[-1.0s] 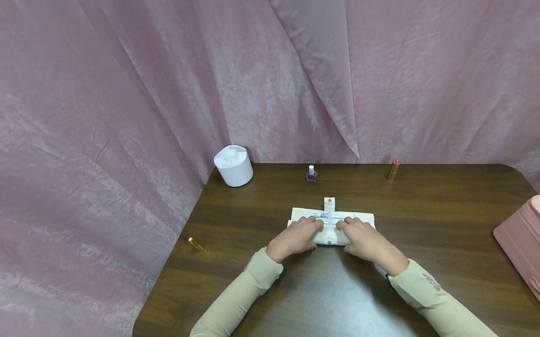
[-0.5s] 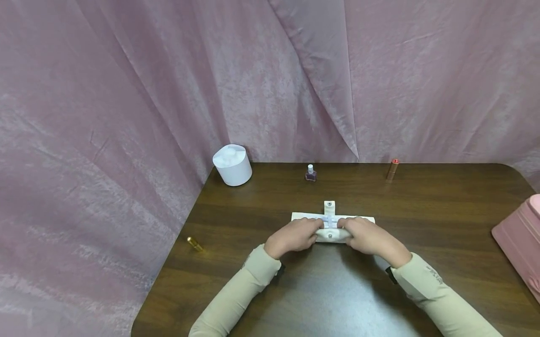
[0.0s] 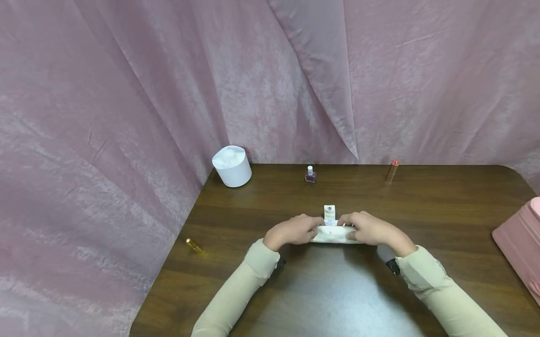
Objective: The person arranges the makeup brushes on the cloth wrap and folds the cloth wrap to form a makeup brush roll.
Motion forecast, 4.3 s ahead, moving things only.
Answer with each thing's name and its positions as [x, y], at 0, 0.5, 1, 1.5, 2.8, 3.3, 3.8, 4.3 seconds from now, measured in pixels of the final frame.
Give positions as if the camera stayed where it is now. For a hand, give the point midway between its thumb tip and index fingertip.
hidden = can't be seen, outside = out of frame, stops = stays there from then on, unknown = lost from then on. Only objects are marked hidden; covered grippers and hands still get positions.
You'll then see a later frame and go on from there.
left hand: [317, 229] [317, 223] [322, 229] [325, 234] [326, 242] [323, 237] stops
right hand: [338, 232] [337, 225] [338, 222] [331, 232] [336, 221] [326, 207] [330, 215] [329, 220]

